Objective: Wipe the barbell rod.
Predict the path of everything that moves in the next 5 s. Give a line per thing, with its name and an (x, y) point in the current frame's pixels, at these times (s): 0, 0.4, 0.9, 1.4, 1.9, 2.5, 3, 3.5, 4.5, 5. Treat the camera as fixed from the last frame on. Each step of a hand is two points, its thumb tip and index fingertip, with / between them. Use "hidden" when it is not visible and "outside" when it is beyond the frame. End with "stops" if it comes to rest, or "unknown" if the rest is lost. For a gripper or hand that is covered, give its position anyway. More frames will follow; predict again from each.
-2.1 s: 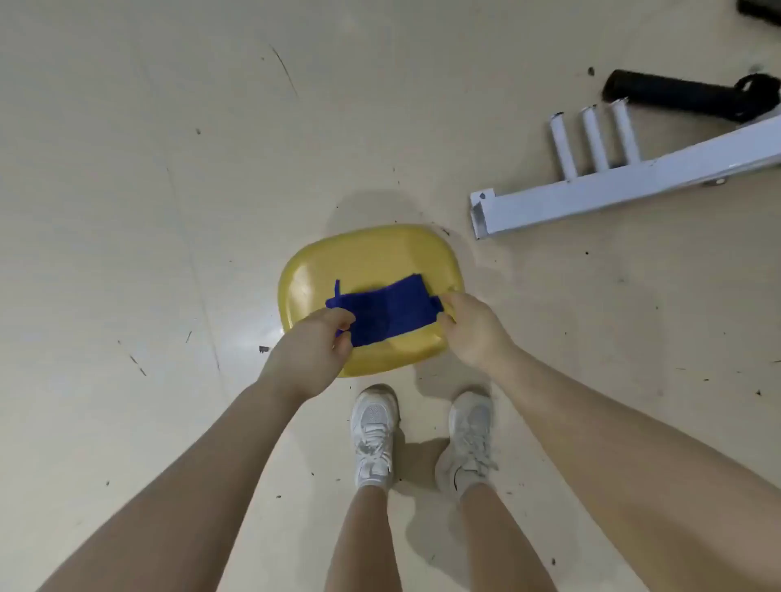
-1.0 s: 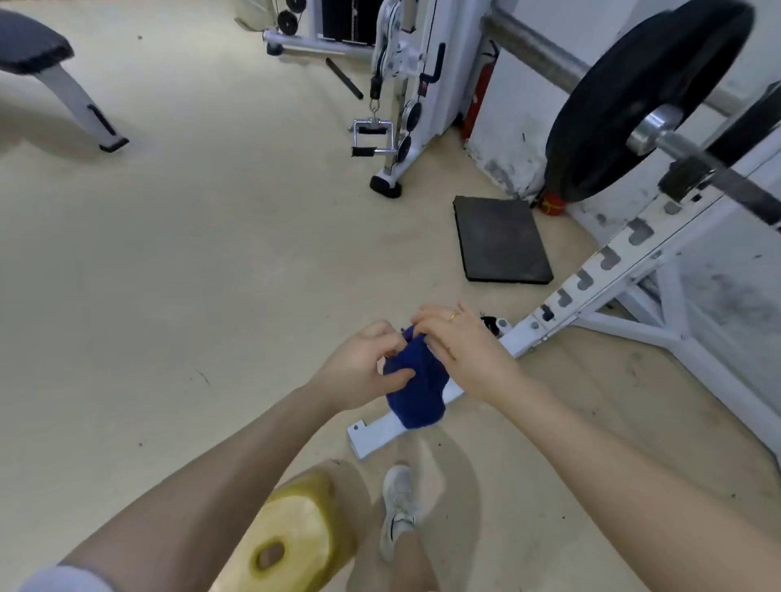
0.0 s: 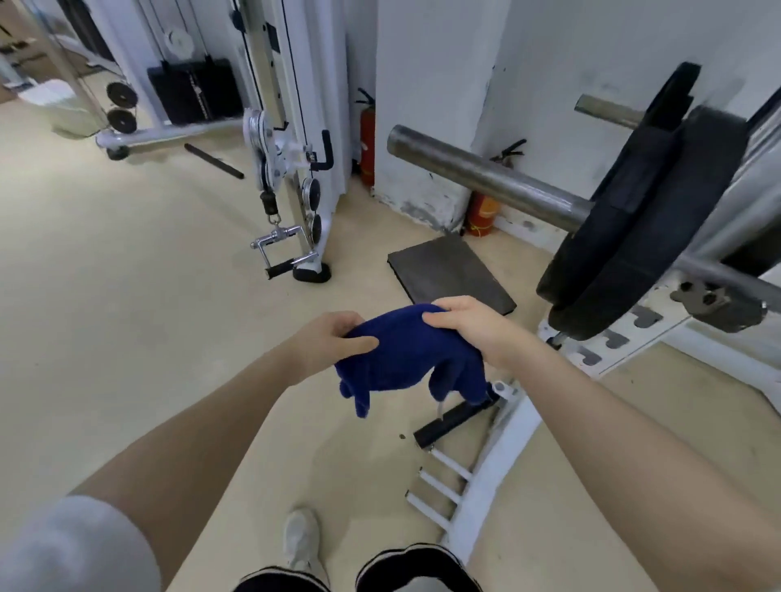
blue towel: (409, 350) (391, 231) (445, 82) (414, 162) (420, 159) (419, 149) (463, 172) (532, 200) (471, 172) (416, 148)
left hand: (376, 341)/(370, 347) (357, 204)/(356, 212) (388, 106)/(401, 100) (397, 143)/(411, 132) (398, 144)/(405, 128) (397, 145)/(403, 129) (434, 142)/(456, 122) (453, 160)/(470, 142) (451, 154)/(465, 139) (399, 143)/(413, 129)
right hand: (422, 315)/(414, 324) (422, 185)/(400, 196) (412, 53)/(405, 70) (424, 118)/(425, 140) (441, 118)/(432, 140) (413, 134)/(427, 144) (453, 161)/(472, 164) (548, 163)/(551, 196) (465, 137)/(469, 158) (405, 112)/(413, 130)

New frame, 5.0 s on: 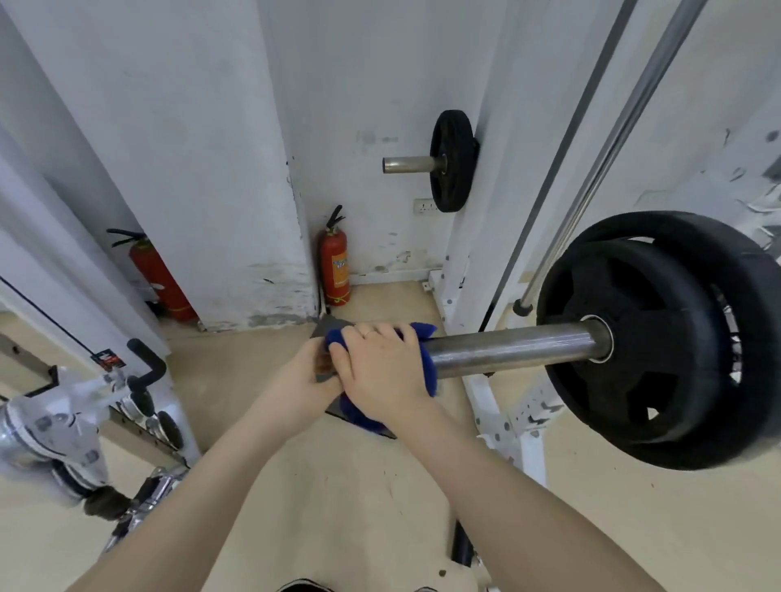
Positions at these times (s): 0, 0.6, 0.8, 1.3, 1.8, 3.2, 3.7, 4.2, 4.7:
blue towel: (378, 372) (357, 383) (401, 359) (401, 361) (435, 367) (530, 363) (493, 367) (415, 373) (332, 466)
left hand: (348, 376)/(344, 340) (340, 371)/(329, 322) (341, 372)/(350, 346) (345, 370)/(348, 353) (379, 362)/(389, 318) (434, 363)/(437, 325) (376, 341)/(383, 319) (307, 348)/(334, 345) (270, 320)/(291, 318)
right hand: (337, 339)/(347, 344) (351, 350)/(365, 351) (380, 340)/(396, 342) (363, 370)/(388, 341) (411, 369)/(429, 341) (528, 300)/(534, 329) (454, 313)/(456, 332) (365, 319)/(375, 346) (346, 401)/(346, 427)

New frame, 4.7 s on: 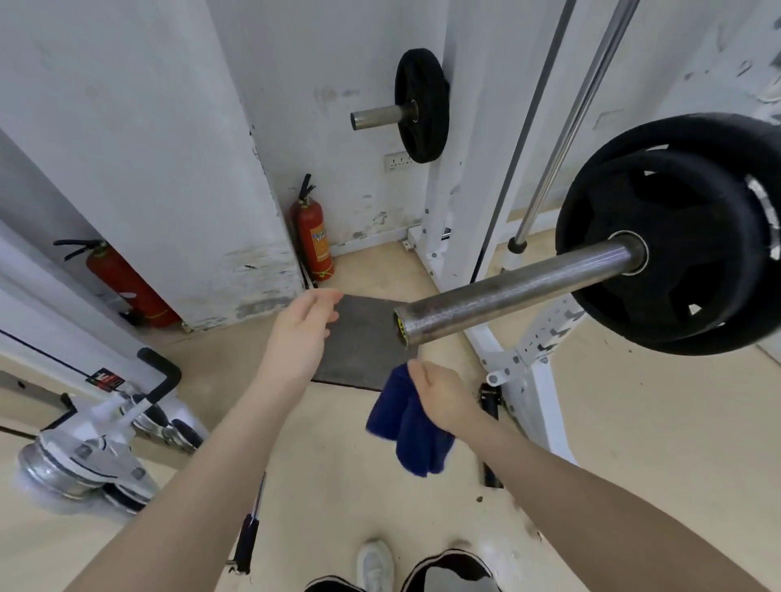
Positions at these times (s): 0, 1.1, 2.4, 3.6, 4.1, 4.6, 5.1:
blue towel: (410, 421) (443, 345) (470, 285) (511, 329) (567, 282) (593, 260) (577, 270)
left hand: (326, 291)/(345, 286) (420, 330)/(424, 291) (424, 322)/(425, 291) (484, 307)/(474, 269) (485, 306)/(476, 270) (487, 306)/(475, 272) (517, 301)/(495, 269)
right hand: (409, 358)/(411, 383) (484, 324)/(459, 310) (509, 295)/(491, 278) (536, 311)/(550, 291) (563, 274)/(568, 263) (587, 260)/(585, 248) (567, 262)/(551, 255)

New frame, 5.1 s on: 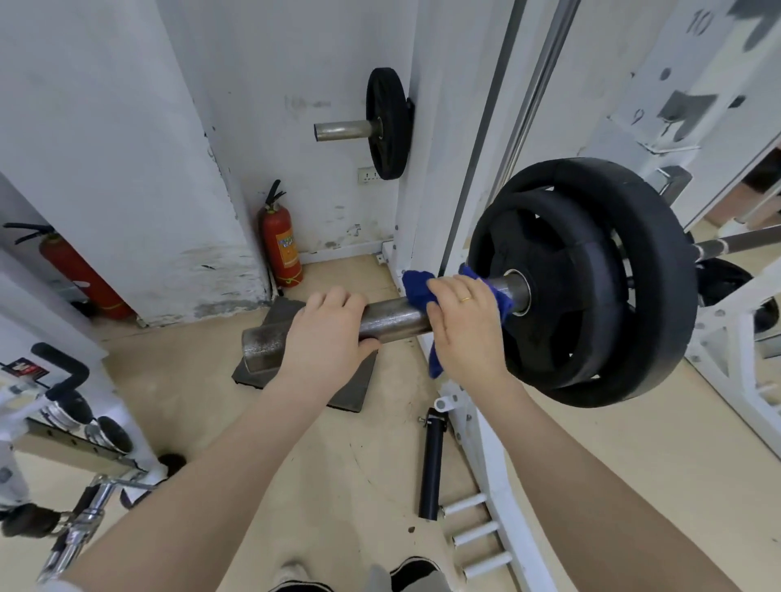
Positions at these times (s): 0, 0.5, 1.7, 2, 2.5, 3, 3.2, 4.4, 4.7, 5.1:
blue towel: (451, 305) (454, 318) (301, 335) (320, 334) (413, 315) (373, 355) (399, 353) (682, 368) (773, 338) (732, 289)
left hand: (382, 332)/(367, 296) (380, 337)/(365, 298) (243, 325)/(255, 306) (260, 333)/(256, 320) (264, 333)/(274, 286) (305, 351)/(316, 305) (300, 348)/(315, 307) (539, 340)/(548, 289) (663, 290)/(657, 244) (700, 197)/(666, 166)
right hand: (437, 296)/(431, 287) (427, 266)/(438, 290) (260, 307)/(284, 320) (296, 288)/(310, 309) (403, 318)/(436, 307) (399, 339)/(423, 333) (442, 334)/(452, 327) (693, 314)/(693, 276) outside (738, 251)/(729, 220)

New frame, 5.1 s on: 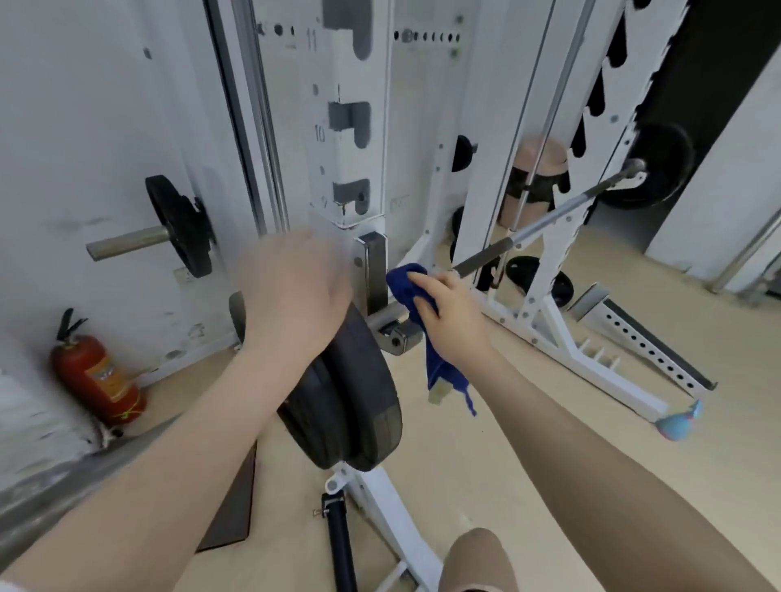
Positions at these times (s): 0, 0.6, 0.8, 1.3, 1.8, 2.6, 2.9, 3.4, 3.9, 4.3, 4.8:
blue towel: (430, 323) (390, 318) (393, 321) (397, 326) (408, 313) (426, 284) (431, 285) (428, 288) (422, 295) (444, 280) (483, 256)
left hand: (340, 273)/(321, 250) (353, 310)/(331, 281) (337, 317)/(322, 297) (346, 316)/(337, 304) (352, 335)/(348, 322) (367, 327)/(360, 308) (369, 325)/(359, 308) (363, 329)/(355, 313) (367, 323)/(361, 312) (417, 278)/(415, 276) (443, 277)/(431, 270)
right hand: (418, 294)/(408, 270) (359, 324)/(334, 310) (366, 323)/(344, 318) (361, 321)/(345, 315) (404, 303)/(390, 300) (432, 295)/(424, 296) (418, 307)/(403, 317) (418, 316)/(401, 300) (412, 303)/(414, 300) (423, 288)/(431, 291) (471, 261)/(476, 266)

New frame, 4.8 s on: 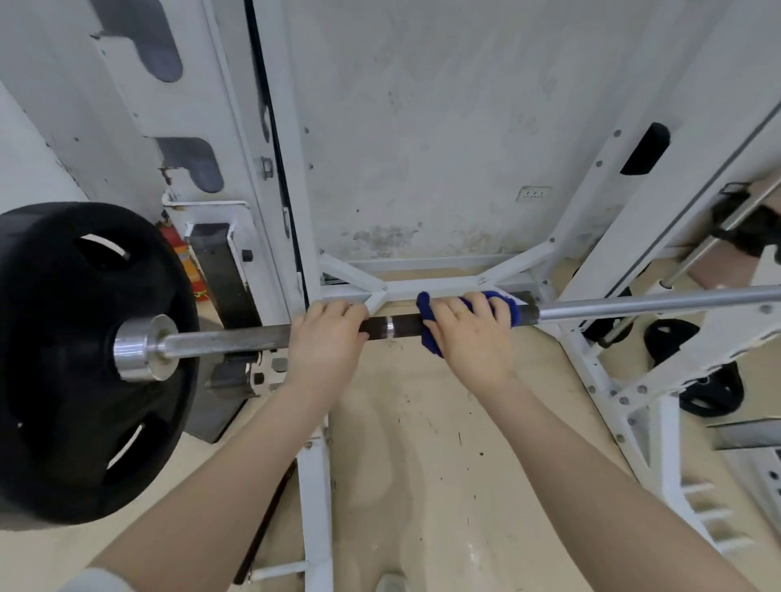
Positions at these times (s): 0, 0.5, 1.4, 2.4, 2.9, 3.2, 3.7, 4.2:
blue towel: (466, 317) (449, 303) (353, 345) (373, 365) (388, 361) (419, 344) (446, 352) (445, 353)
left hand: (365, 322)/(364, 304) (333, 327)/(353, 308) (264, 359)/(268, 342) (318, 352)/(336, 319) (356, 338)/(373, 322) (349, 338)/(371, 313) (348, 336)/(368, 313) (392, 330)/(391, 307)
right hand: (437, 317)/(452, 326) (453, 267)/(454, 281) (371, 338)/(357, 318) (397, 336)/(384, 330) (391, 362)/(381, 338) (414, 350)/(419, 325) (441, 360)/(458, 326) (453, 347)/(456, 338)

